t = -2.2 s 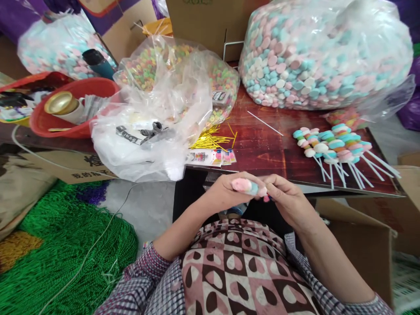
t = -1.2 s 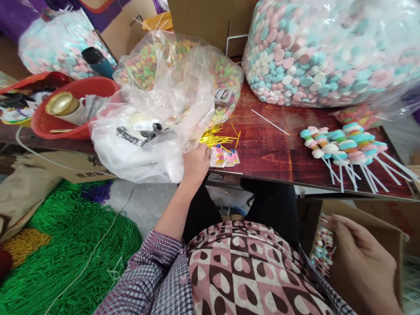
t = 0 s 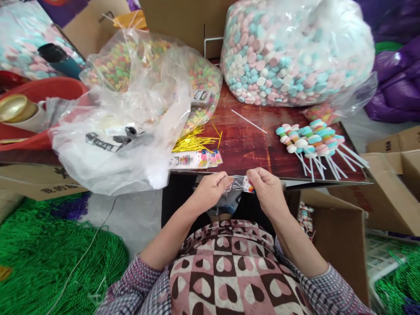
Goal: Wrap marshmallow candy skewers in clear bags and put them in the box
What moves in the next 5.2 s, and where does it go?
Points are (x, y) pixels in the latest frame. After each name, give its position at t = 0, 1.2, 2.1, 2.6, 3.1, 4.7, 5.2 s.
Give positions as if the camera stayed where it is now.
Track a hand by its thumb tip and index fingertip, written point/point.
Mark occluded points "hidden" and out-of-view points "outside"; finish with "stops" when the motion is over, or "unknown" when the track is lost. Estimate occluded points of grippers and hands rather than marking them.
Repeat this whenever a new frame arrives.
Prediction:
clear printed candy bag: (239, 184) (237, 171) (226, 162) (225, 161) (224, 160) (219, 156) (220, 164)
left hand: (233, 176)/(224, 188) (228, 168)/(228, 175) (220, 162)/(219, 168) (217, 161)/(217, 167) (215, 160)/(217, 168) (212, 157)/(212, 163) (210, 165)/(214, 168)
right hand: (245, 172)/(245, 178) (312, 152)/(311, 150) (329, 150)/(322, 146) (320, 152)/(312, 147) (341, 114)/(336, 110) (330, 103)/(324, 106) (302, 154)/(296, 159)

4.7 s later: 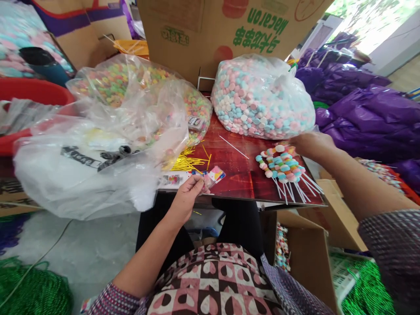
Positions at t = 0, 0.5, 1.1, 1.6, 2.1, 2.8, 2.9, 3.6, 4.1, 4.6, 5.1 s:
clear printed candy bag: (212, 179) (213, 188) (216, 193) (228, 198) (226, 199) (229, 200) (230, 200) (220, 196) (216, 196) (220, 203) (220, 203)
pastel marshmallow skewer: hidden (254, 170) (251, 195) (233, 165) (219, 174) (217, 174) (216, 172) (249, 193) (258, 178) (246, 170) (236, 178)
small pink marshmallow piece: hidden (234, 165) (233, 191) (215, 152) (202, 164) (202, 163) (202, 161) (208, 162) (208, 162) (206, 161) (216, 164)
left hand: (206, 180)/(205, 185) (205, 187)/(207, 190) (207, 189)/(210, 190) (218, 195)/(220, 195) (218, 192)/(220, 192) (222, 195)/(225, 196) (221, 195)/(223, 196) (212, 193)/(212, 192) (205, 191)/(209, 192) (205, 159)/(200, 161) (215, 161)/(212, 162)
right hand: (295, 142)/(292, 143) (281, 182)/(277, 186) (284, 201)/(273, 198) (261, 188)/(254, 186) (246, 193)/(240, 193) (241, 196)/(235, 198) (242, 196)/(235, 197) (277, 205)/(269, 203) (275, 198)/(271, 198) (264, 192)/(258, 190) (256, 198)/(250, 197)

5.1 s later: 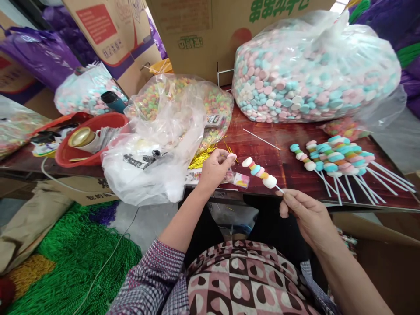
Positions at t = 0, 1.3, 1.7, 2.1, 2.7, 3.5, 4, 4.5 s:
clear printed candy bag: (234, 179) (234, 179) (234, 179) (248, 197) (236, 192) (240, 198) (239, 199) (242, 197)
pastel marshmallow skewer: (259, 171) (245, 183) (254, 168) (254, 168) (268, 169) (285, 207) (286, 207) (294, 186)
small pink marshmallow piece: (232, 157) (233, 170) (244, 157) (244, 156) (254, 153) (261, 201) (261, 202) (274, 175)
left hand: (234, 155)/(232, 156) (231, 176)/(238, 164) (228, 175)/(232, 164) (245, 203)/(243, 197) (220, 187)/(225, 196) (227, 191)/(229, 201) (226, 192)/(227, 203) (231, 190)/(228, 200)
right hand: (283, 194)/(277, 192) (255, 207)/(249, 207) (260, 192)/(254, 192) (252, 191)/(257, 200) (271, 197)/(265, 197) (317, 226)/(307, 229) (319, 221)/(311, 215) (311, 211)/(305, 207)

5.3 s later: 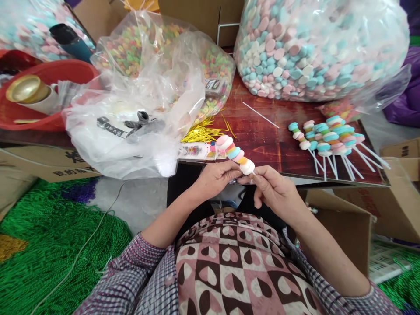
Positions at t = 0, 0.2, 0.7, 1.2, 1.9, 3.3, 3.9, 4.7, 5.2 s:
clear printed candy bag: (240, 178) (244, 176) (232, 165) (234, 170) (234, 176) (232, 176) (239, 119) (228, 127) (220, 121)
pastel marshmallow skewer: (235, 154) (245, 143) (285, 163) (271, 175) (266, 182) (250, 183) (249, 157) (243, 157) (236, 151)
small pink marshmallow piece: (222, 140) (236, 127) (269, 152) (253, 170) (248, 177) (234, 177) (242, 143) (234, 146) (226, 137)
left hand: (241, 171)/(242, 175) (241, 168)/(239, 175) (224, 155)/(222, 160) (228, 159)/(225, 165) (230, 167)/(228, 173) (233, 165)/(231, 170) (230, 123)/(246, 121) (248, 143)/(248, 145) (243, 138)/(247, 144)
right hand: (253, 174)/(248, 176) (257, 168)/(255, 173) (300, 183)/(295, 185) (302, 188)/(294, 185) (292, 190)/(287, 194) (275, 191)/(270, 192) (260, 176)/(252, 183) (254, 175)/(249, 174) (247, 173)/(242, 175)

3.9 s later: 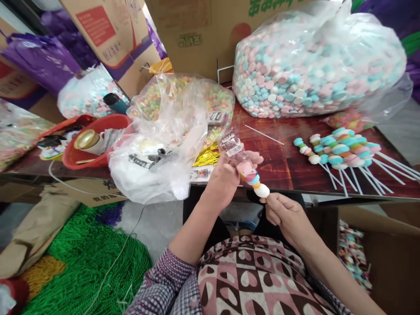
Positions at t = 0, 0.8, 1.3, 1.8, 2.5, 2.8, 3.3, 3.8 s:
clear printed candy bag: (234, 151) (229, 154) (222, 150) (222, 159) (220, 163) (223, 160) (232, 171) (239, 157)
pastel marshmallow skewer: (252, 179) (248, 178) (240, 173) (239, 174) (232, 179) (233, 173) (232, 168) (239, 156)
small pink marshmallow piece: (243, 166) (239, 168) (230, 161) hidden hidden hidden (221, 152) (230, 138)
left hand: (226, 155)/(243, 149) (249, 166)/(250, 167) (243, 162)/(249, 166) (231, 160)/(233, 144) (231, 155)/(237, 165) (245, 170)/(245, 172) (243, 165)/(247, 175) (249, 179)/(251, 184)
right hand: (268, 195)/(262, 202) (261, 194)/(258, 193) (253, 193)/(251, 194) (257, 197)/(252, 193) (251, 201)/(248, 201) (252, 199)/(247, 201) (250, 197)/(245, 201) (252, 190)/(248, 198)

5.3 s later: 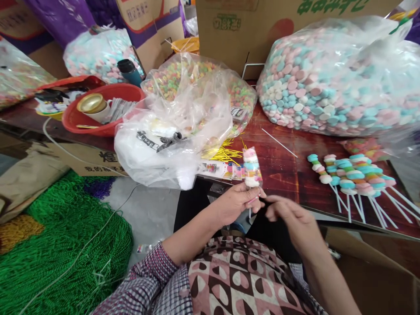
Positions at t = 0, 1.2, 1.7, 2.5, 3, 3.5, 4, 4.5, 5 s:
clear printed candy bag: (251, 167) (234, 158) (222, 156) (243, 159) (242, 159) (251, 162) (260, 164) (258, 163) (260, 159)
pastel marshmallow skewer: (251, 167) (234, 158) (222, 156) (243, 160) (242, 160) (251, 163) (259, 165) (258, 164) (259, 160)
gold twist tie: hidden hidden hidden (243, 176) (242, 178) (244, 178) (250, 183) (252, 182) (250, 178)
left hand: (267, 190)/(266, 199) (234, 171)/(233, 182) (224, 166)/(225, 176) (244, 176)/(241, 179) (239, 170)/(240, 179) (244, 173)/(240, 185) (250, 179)/(250, 193) (252, 175)/(254, 188) (250, 175)/(247, 186)
right hand: (274, 204)/(265, 199) (253, 163)/(252, 161) (257, 154)/(255, 155) (250, 181)/(248, 185) (249, 182)/(245, 184) (248, 180)/(247, 185) (251, 182)/(251, 185) (255, 180)/(251, 184) (254, 180)/(249, 183)

